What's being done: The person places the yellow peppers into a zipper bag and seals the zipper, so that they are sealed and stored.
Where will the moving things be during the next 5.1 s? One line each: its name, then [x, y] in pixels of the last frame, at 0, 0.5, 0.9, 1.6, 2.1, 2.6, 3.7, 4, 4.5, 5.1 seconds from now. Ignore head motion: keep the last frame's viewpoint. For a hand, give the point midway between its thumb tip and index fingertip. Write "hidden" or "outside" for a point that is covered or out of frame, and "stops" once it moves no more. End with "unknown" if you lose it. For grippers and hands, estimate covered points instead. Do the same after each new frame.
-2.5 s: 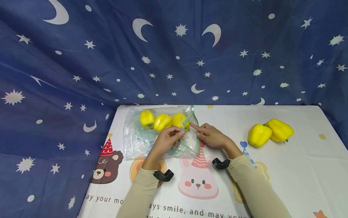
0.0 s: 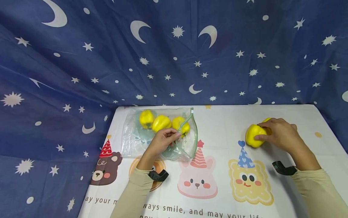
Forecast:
yellow bell pepper: [256, 136] [251, 136] [247, 136] [230, 132] [218, 132] [207, 131] [191, 131] [190, 130] [184, 130] [184, 131]
right hand: [256, 133] [247, 135] [241, 130] [231, 126] [220, 126] [209, 126] [197, 128] [195, 126] [190, 130] [193, 129]

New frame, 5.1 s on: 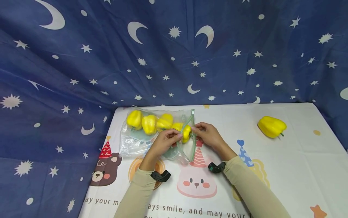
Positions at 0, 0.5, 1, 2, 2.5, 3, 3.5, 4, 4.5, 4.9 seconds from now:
yellow bell pepper: [272, 127] [272, 127] [272, 127] [276, 128] [273, 129] [272, 129] [257, 133] [233, 135] [215, 137] [205, 140]
right hand: [192, 128] [219, 124] [252, 121] [282, 121] [274, 124] [273, 124] [257, 128] [232, 131] [216, 133] [206, 136]

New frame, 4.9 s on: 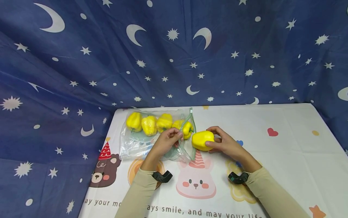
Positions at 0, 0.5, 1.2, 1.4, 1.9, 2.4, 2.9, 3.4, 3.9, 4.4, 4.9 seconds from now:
yellow bell pepper: [203, 140] [195, 143] [194, 144] [192, 144] [189, 144] [184, 145] [181, 145] stops
left hand: [182, 135] [182, 135] [182, 135] [182, 135] [182, 135] [182, 134] [183, 133] [182, 133] [181, 133] [176, 114] [184, 104]
right hand: [205, 137] [198, 140] [201, 138] [199, 140] [197, 141] [192, 141] [188, 141] [190, 141] [198, 128] [196, 117] [192, 112]

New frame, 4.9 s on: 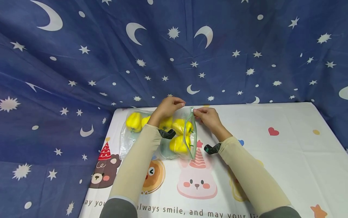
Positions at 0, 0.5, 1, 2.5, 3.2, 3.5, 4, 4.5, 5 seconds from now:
clear zipper bag: [163, 139] [165, 138] [166, 138] [168, 138] [169, 138] stops
yellow bell pepper: [180, 144] [180, 144] [180, 144] [184, 144] [184, 146] [184, 146] [184, 145] [184, 145] [188, 144]
left hand: [184, 104] [188, 106] [190, 108] [193, 105] [194, 105] [194, 105] [191, 102] [191, 102] [191, 105]
right hand: [193, 111] [191, 111] [191, 112] [191, 114] [192, 118] [192, 120] [193, 128] [194, 132] [196, 130]

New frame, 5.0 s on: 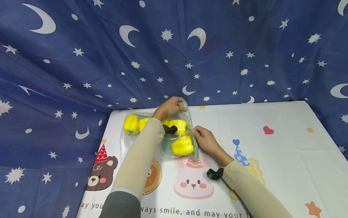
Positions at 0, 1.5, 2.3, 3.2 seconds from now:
clear zipper bag: [164, 138] [160, 133] [164, 133] [193, 137]
yellow bell pepper: [178, 127] [175, 123] [182, 125] [213, 131]
yellow bell pepper: [183, 146] [174, 141] [183, 143] [217, 149]
left hand: [186, 107] [178, 102] [180, 105] [167, 124]
right hand: [191, 133] [187, 146] [195, 134] [228, 140]

